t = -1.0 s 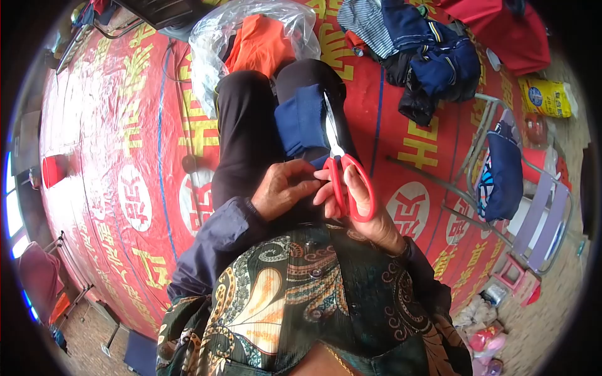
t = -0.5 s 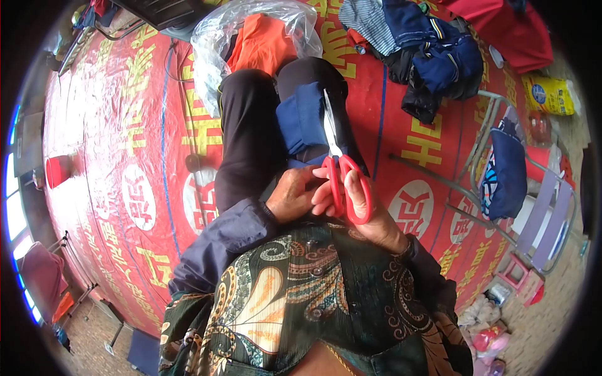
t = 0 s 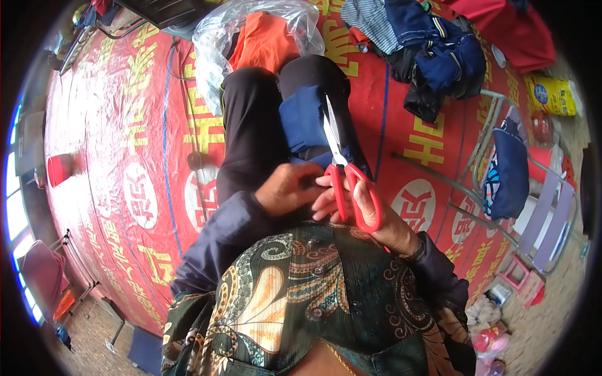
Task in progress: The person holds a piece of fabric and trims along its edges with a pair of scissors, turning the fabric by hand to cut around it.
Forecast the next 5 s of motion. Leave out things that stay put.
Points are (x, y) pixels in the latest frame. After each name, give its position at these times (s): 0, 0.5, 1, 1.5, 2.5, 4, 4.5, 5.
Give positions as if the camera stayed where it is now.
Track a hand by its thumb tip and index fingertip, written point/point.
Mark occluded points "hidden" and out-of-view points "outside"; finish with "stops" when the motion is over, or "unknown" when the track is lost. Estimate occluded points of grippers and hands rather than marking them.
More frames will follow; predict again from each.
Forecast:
red-handled scissors: (340, 164) (339, 182) (355, 199) (369, 153) (369, 105) (373, 201) (371, 196) (370, 187)
navy blue fabric piece: (308, 127) (309, 140) (305, 147) (299, 152) (316, 173) (321, 138) (323, 137) (326, 137)
left hand: (326, 187)/(326, 177) (301, 87)/(307, 100) (289, 113)/(280, 115) (281, 130)/(283, 125) (327, 168)/(338, 162) (329, 119)/(338, 103) (329, 120)/(335, 102) (340, 130)/(345, 114)
right hand: (360, 178)/(323, 178) (343, 205)/(329, 195) (358, 228)/(350, 214) (358, 185)/(343, 167) (346, 127)/(348, 105) (372, 230)/(362, 211) (371, 223)/(360, 209) (378, 211)/(360, 199)

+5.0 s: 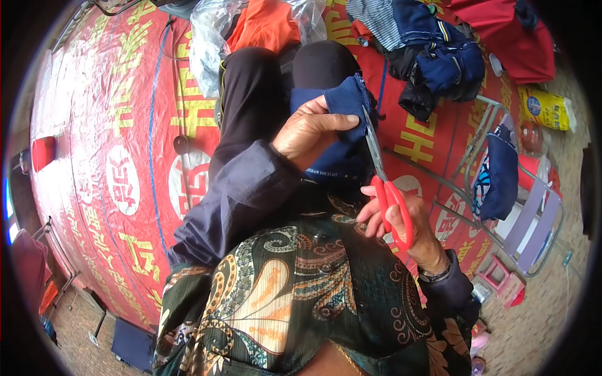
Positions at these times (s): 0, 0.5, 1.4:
left hand: (356, 118)/(363, 103) (364, 123)/(368, 108) (367, 125)/(374, 102)
right hand: (393, 203)/(368, 190) (399, 195)/(360, 184) (377, 189)/(358, 180)

